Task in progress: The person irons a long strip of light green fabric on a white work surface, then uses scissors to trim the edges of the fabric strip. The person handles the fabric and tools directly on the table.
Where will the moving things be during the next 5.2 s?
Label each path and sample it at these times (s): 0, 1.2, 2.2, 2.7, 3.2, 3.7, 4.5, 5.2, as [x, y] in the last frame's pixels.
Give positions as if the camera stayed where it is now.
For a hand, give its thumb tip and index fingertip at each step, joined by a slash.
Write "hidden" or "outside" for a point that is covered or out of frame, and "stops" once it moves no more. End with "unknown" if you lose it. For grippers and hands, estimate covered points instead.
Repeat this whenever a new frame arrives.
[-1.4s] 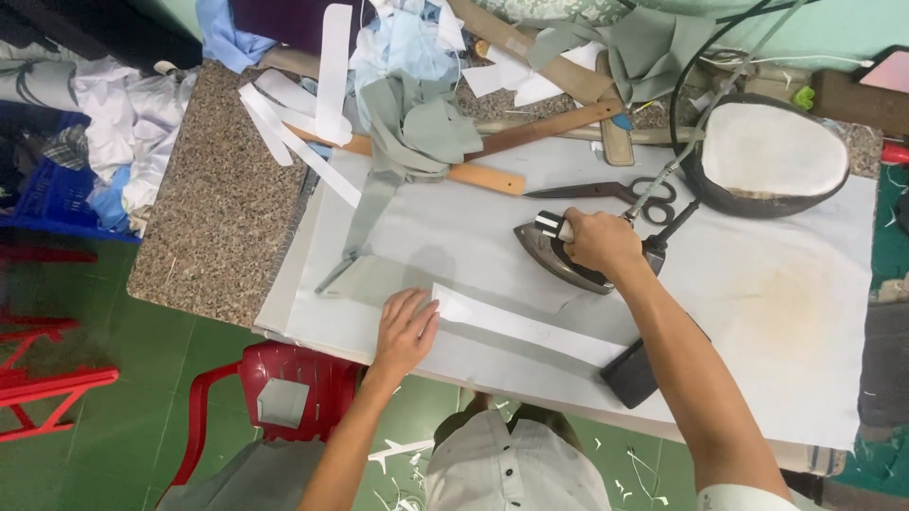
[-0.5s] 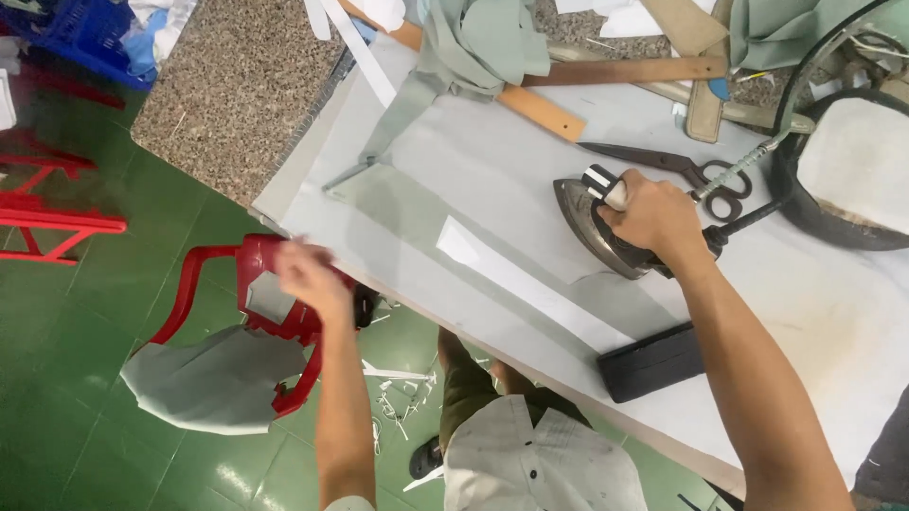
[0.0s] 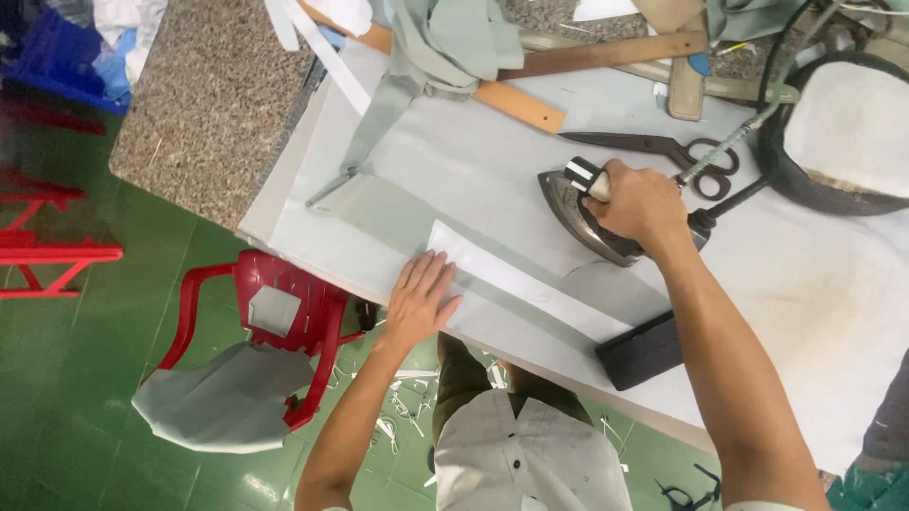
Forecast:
steam iron: [611, 216] [793, 407] [785, 396] [792, 398] [673, 332] [605, 296] [621, 304] [604, 322]
black rectangular weight block: [653, 348] [700, 323] [728, 227] stops
small white interfacing piece: [450, 246] [450, 246] [450, 246] [450, 246] [450, 246] [450, 246] [469, 262] [468, 271]
left hand: [461, 295]/[456, 266] [649, 358]/[678, 330] [604, 377]/[619, 335] [594, 372]/[615, 340] [465, 356]/[477, 334] [492, 223]/[469, 200] [469, 267]/[455, 243] [412, 260]/[407, 255]
right hand: [594, 205]/[610, 182] [808, 371]/[837, 380] [798, 368]/[836, 379] [806, 368]/[844, 377] [658, 313]/[693, 292] [594, 272]/[627, 262] [604, 273]/[640, 263] [591, 319]/[613, 295]

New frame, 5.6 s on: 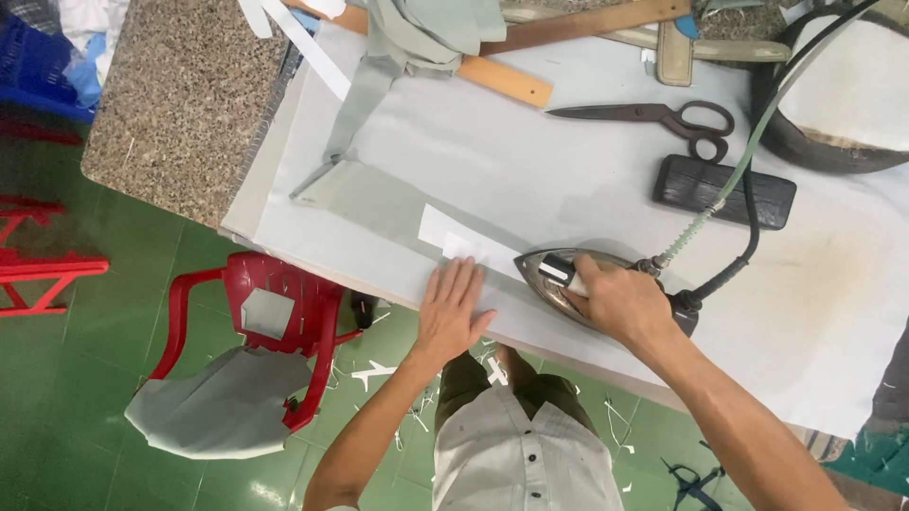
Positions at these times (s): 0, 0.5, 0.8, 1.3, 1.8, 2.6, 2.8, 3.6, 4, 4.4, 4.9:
steam iron: [594, 287] [571, 277] [574, 278] [570, 278] [572, 272] [565, 212] [577, 191] [573, 186] [572, 187] [570, 187] [597, 224]
small white interfacing piece: [460, 247] [443, 231] stops
left hand: [497, 310]/[483, 270] [473, 280]/[456, 241] [459, 280]/[441, 248] [390, 261]/[393, 236] [467, 285]/[457, 247] [467, 278]/[451, 237] [465, 277]/[451, 236] [455, 275]/[438, 242] [453, 273]/[435, 238] [463, 275]/[443, 233] [462, 275]/[445, 234]
right hand: [574, 299]/[583, 271] [540, 289]/[555, 263] [542, 290]/[557, 263] [540, 290]/[556, 261] [540, 291]/[553, 258] [558, 212]/[576, 181] [565, 182]/[580, 153] [560, 178]/[583, 155] [560, 179]/[581, 156] [557, 179]/[579, 154] [596, 226]/[610, 195]

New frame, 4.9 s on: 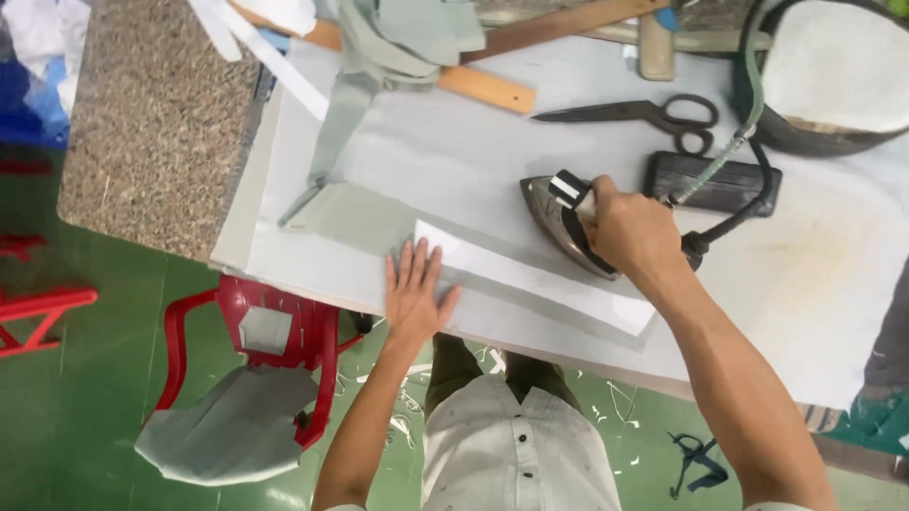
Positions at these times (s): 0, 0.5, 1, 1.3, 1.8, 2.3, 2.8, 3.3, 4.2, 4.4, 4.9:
steam iron: [591, 227] [751, 332] [754, 329] [761, 323] [773, 312] [771, 311] [770, 310] [772, 309] [640, 307] [608, 299] [599, 296]
small white interfacing piece: [433, 241] [528, 250] [584, 225] [582, 226] [582, 223] [572, 219] [576, 223] [553, 239] [486, 263] [479, 258] [436, 240]
left hand: [460, 286]/[439, 247] [533, 305]/[527, 260] [572, 277]/[575, 233] [570, 275]/[574, 234] [569, 273]/[572, 230] [569, 224]/[546, 195] [569, 222]/[552, 215] [547, 239]/[536, 219] [436, 283]/[423, 265] [515, 313]/[497, 274] [470, 293]/[445, 254]
right hand: [590, 230]/[603, 198] [752, 312]/[787, 304] [765, 308]/[795, 309] [777, 306]/[804, 305] [790, 288]/[814, 293] [788, 285]/[812, 294] [786, 285]/[809, 294] [781, 282]/[811, 290] [634, 322]/[642, 296] [606, 310]/[608, 294] [577, 314]/[588, 277]

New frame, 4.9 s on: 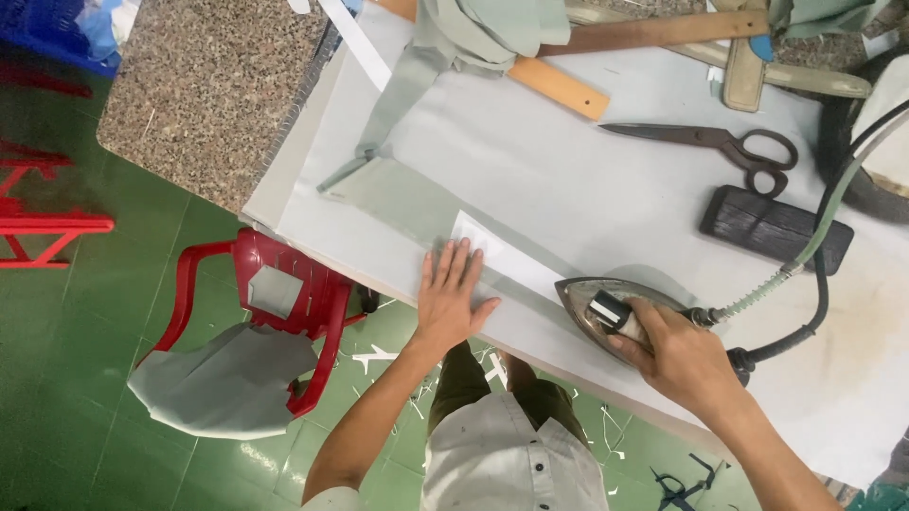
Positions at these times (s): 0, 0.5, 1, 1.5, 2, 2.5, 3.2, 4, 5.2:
steam iron: [639, 326] [629, 314] [574, 278] [563, 273] [553, 269] [546, 264] [618, 325] [555, 275] [536, 257]
left hand: [501, 297]/[482, 252] [493, 288]/[476, 237] [495, 287]/[476, 239] [495, 283]/[476, 238] [494, 283]/[476, 237] [493, 282]/[470, 234] [493, 285]/[473, 239] [491, 284]/[470, 236] [483, 277]/[455, 232]
right hand: [613, 341]/[629, 305] [598, 319]/[623, 281] [543, 280]/[564, 249] [533, 277]/[552, 245] [517, 276]/[539, 243] [509, 264]/[536, 241] [583, 326]/[615, 311] [518, 272]/[548, 251] [499, 255]/[527, 239]

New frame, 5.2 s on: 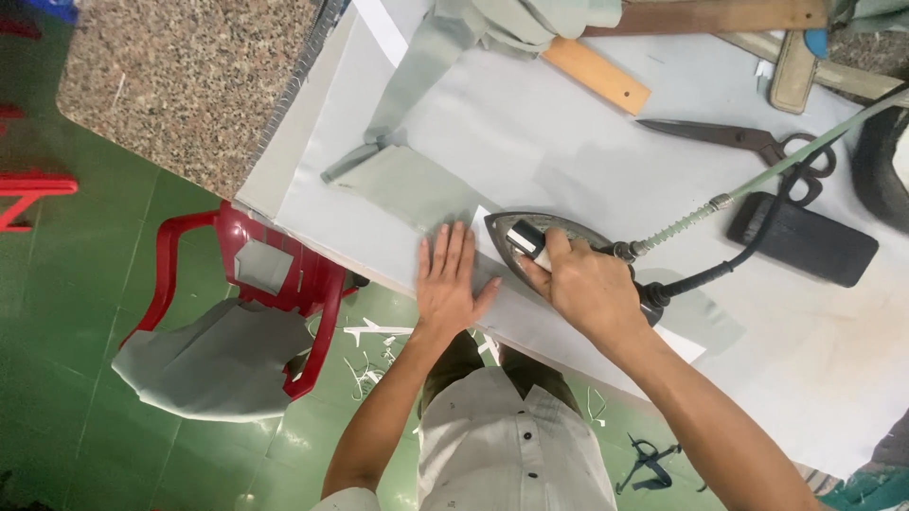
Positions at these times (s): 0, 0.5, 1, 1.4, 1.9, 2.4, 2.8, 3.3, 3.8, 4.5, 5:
steam iron: [561, 263] [568, 272] [568, 272] [568, 272] [568, 272] [565, 271] [583, 279] [591, 289] [587, 290] [520, 240] [494, 250]
black rectangular weight block: [802, 238] [802, 238] [782, 287] [853, 395] [526, 360] [389, 177] [381, 188] stops
left hand: [500, 277]/[473, 230] [503, 272]/[484, 234] [496, 272]/[480, 236] [491, 275]/[473, 236] [525, 398]/[524, 324] [404, 209]/[378, 168] [490, 275]/[474, 231] [491, 273]/[476, 231] [491, 271]/[474, 231] [481, 275]/[455, 236] [393, 220]/[385, 178]
right hand: [526, 264]/[555, 246] [770, 250]/[805, 237] [730, 331]/[787, 342] [820, 403]/outside [504, 396]/[588, 325] [546, 279]/[561, 241] [564, 292]/[582, 257] [615, 360]/[620, 314] [554, 292]/[579, 257] [487, 212]/[518, 187] [486, 200]/[517, 217]

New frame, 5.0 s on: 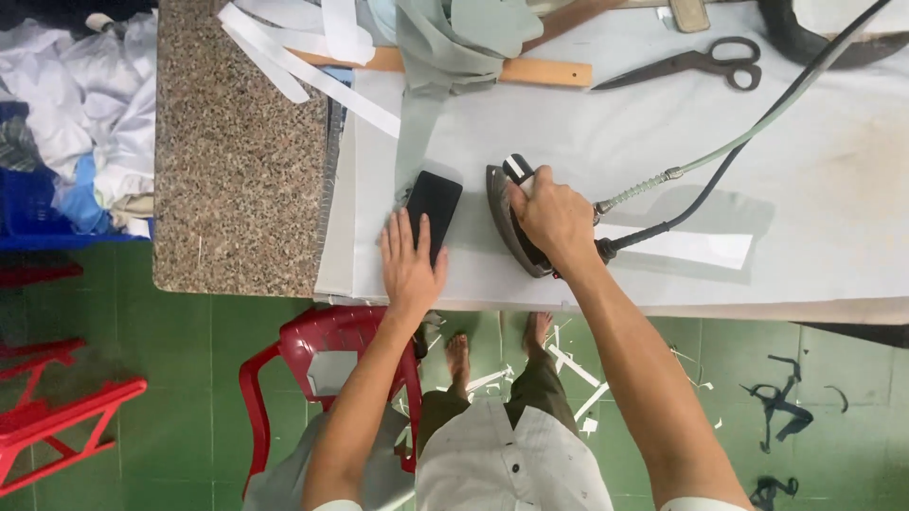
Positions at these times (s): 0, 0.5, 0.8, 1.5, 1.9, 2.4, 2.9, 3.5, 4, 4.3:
left hand: [444, 247]/[425, 216] [443, 249]/[425, 219] [443, 248]/[426, 217] [435, 252]/[435, 237] stops

